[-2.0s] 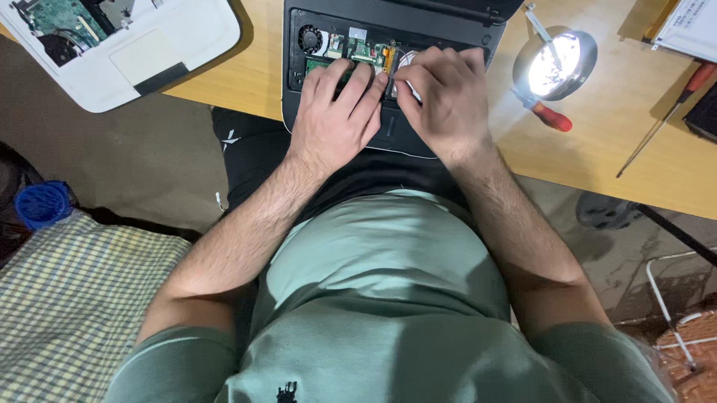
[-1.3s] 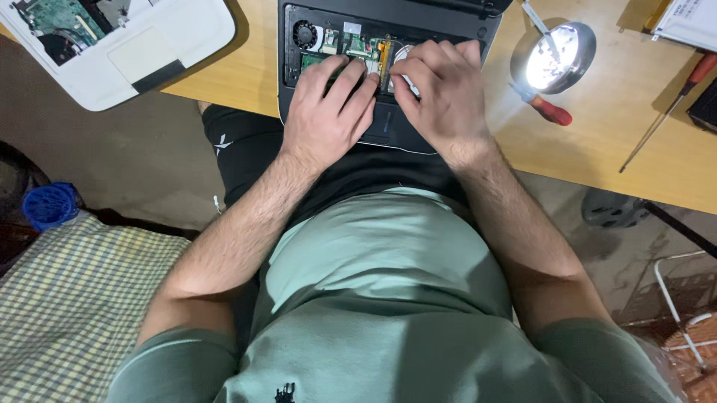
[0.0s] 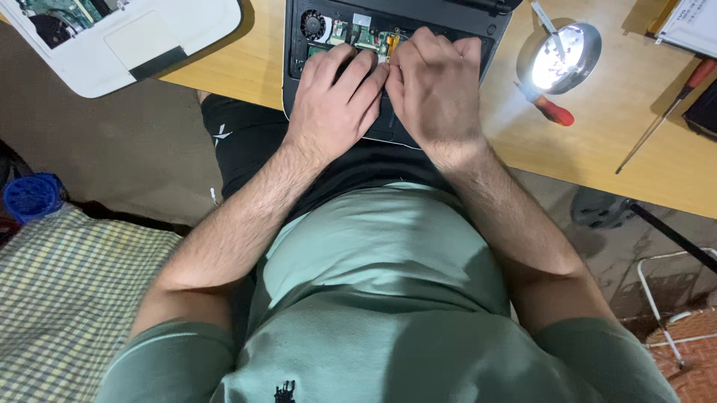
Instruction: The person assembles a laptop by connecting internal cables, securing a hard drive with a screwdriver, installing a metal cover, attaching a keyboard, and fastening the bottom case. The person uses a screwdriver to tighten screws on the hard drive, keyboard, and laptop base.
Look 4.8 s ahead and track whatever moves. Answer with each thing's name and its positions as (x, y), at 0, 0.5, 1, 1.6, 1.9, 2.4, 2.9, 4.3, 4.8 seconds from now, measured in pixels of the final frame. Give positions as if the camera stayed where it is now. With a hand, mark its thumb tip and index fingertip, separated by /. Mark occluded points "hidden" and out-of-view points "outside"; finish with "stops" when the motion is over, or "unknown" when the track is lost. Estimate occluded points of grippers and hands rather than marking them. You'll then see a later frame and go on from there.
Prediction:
right hand: (398, 63)/(400, 69) (399, 65)/(396, 64) (405, 63)/(406, 63) (401, 56)/(404, 63) (396, 66)/(398, 61) (394, 48)/(402, 52) (405, 47)/(403, 55) (401, 52)/(402, 60) (396, 68)/(403, 58)

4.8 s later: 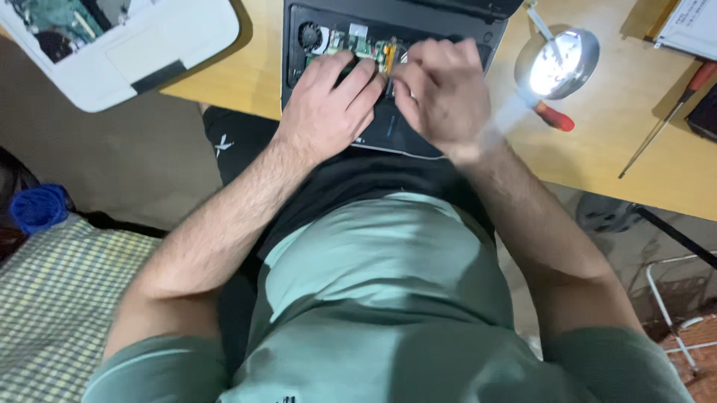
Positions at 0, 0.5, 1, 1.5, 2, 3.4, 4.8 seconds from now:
right hand: (394, 80)/(400, 70) (399, 70)/(403, 70) (400, 66)/(400, 67) (400, 63)/(401, 65) (402, 63)/(401, 65) (398, 59)/(402, 64) (465, 124)/(464, 124)

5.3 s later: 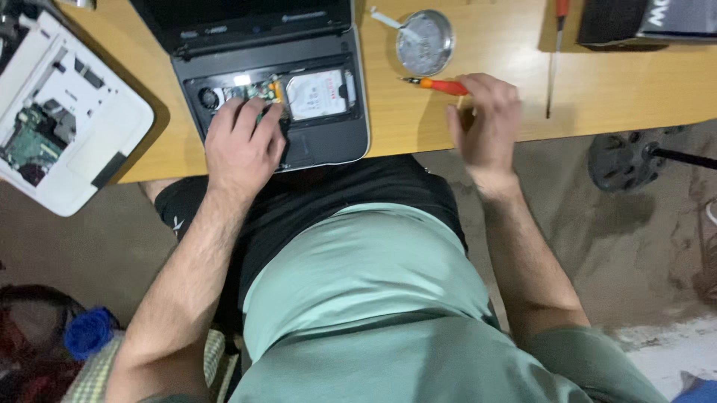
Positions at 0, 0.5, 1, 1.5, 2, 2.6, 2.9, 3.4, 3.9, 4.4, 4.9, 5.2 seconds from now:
short red-orange screwdriver: (441, 86) (460, 101) (482, 60) (478, 63) (471, 62) (468, 62) (480, 59) stops
left hand: (274, 121)/(280, 106) (279, 115)/(280, 108) (282, 114)/(282, 102) (283, 111)/(283, 102) (288, 111)/(283, 103) (283, 106)/(279, 99) (306, 93)/(307, 85) (423, 56)/(424, 22) (434, 50)/(437, 41) (434, 48)/(435, 41) (440, 47)/(441, 36) (440, 46)/(437, 41)
right hand: (450, 96)/(454, 84) (479, 96)/(480, 82) (469, 56)/(492, 45) (466, 56)/(489, 49) (459, 55)/(480, 51) (457, 54)/(478, 51) (469, 47)/(490, 49) (473, 46)/(494, 41) stops

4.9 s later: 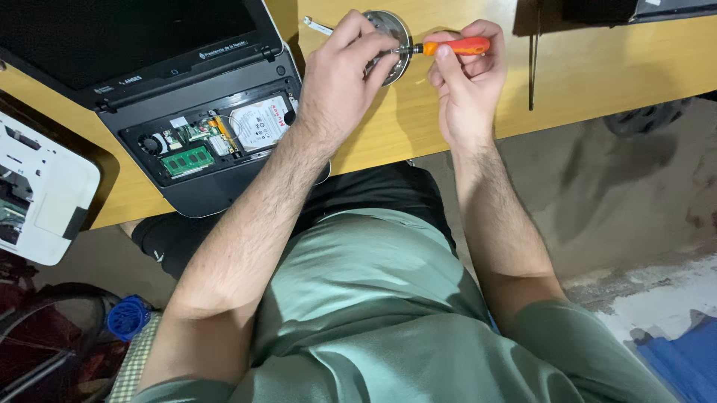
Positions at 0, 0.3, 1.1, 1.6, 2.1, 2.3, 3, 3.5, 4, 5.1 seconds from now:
short red-orange screwdriver: (451, 47) (452, 48) (453, 51) (462, 60) (246, 110) (222, 109) (208, 124) (209, 130) (210, 131) (202, 124)
left hand: (396, 54)/(395, 42) (396, 53)/(391, 47) (394, 59)/(386, 48) (288, 154)/(274, 149) (251, 168)/(230, 143) (250, 169)/(226, 143) (256, 169)/(227, 142) stops
right hand: (441, 45)/(465, 36) (442, 46)/(467, 35) (435, 45)/(463, 41) (451, 53)/(470, 38) (231, 112)/(249, 98) (211, 113)/(217, 96) (197, 128)/(204, 115) (202, 134)/(205, 128) (203, 134)/(200, 127) (199, 122)/(213, 114)

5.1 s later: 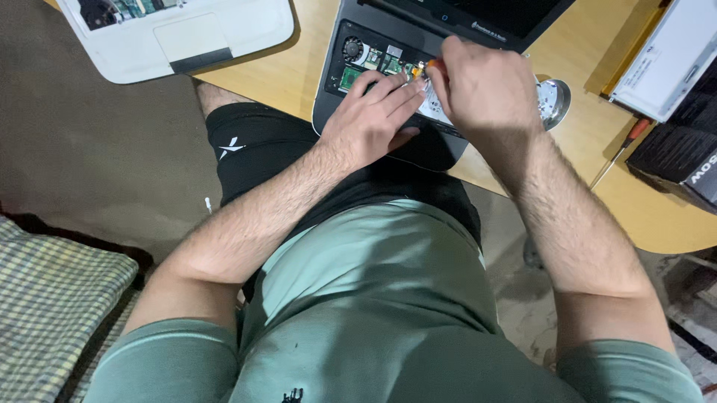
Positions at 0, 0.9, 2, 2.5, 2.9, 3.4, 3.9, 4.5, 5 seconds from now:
right hand: (433, 66)/(456, 69) (436, 61)/(455, 63) (423, 73)/(454, 33) (435, 65)/(432, 65) (437, 52)/(463, 61) (439, 50)/(461, 71) (436, 53)/(455, 38) (438, 71)/(430, 45) (438, 46)/(464, 41)

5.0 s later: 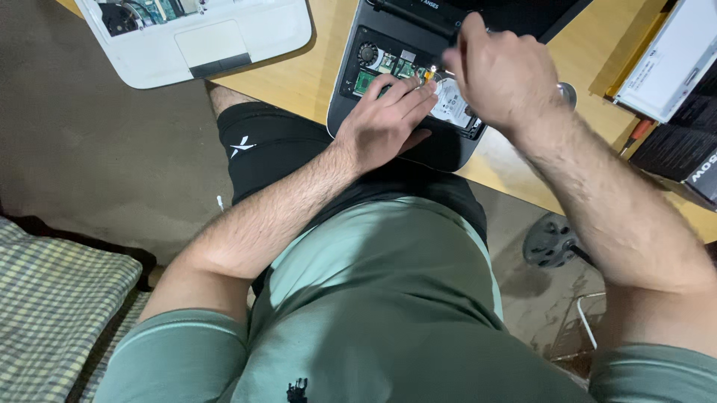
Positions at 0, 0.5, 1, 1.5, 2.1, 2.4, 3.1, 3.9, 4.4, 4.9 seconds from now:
short red-orange screwdriver: (449, 72) (444, 73) (457, 69) (458, 68) (444, 70) (448, 71) (451, 73) (542, 165) (577, 166) (577, 175)
left hand: (427, 124)/(435, 97) (427, 123)/(435, 97) (427, 127)/(434, 98) (428, 123)/(435, 97) (427, 124)/(434, 97) (429, 125)/(435, 97) (429, 131)/(436, 98) (375, 95)/(376, 95) (321, 110)/(322, 98) (324, 113)/(322, 105)
right hand: (450, 50)/(475, 45) (444, 66)/(467, 62) (453, 76)/(470, 48) (460, 71)/(464, 63) (452, 62)/(461, 73) (456, 70)/(462, 51) (451, 52)/(462, 55) (540, 169)/(545, 157) (559, 162)/(581, 159) (464, 146)/(479, 134)

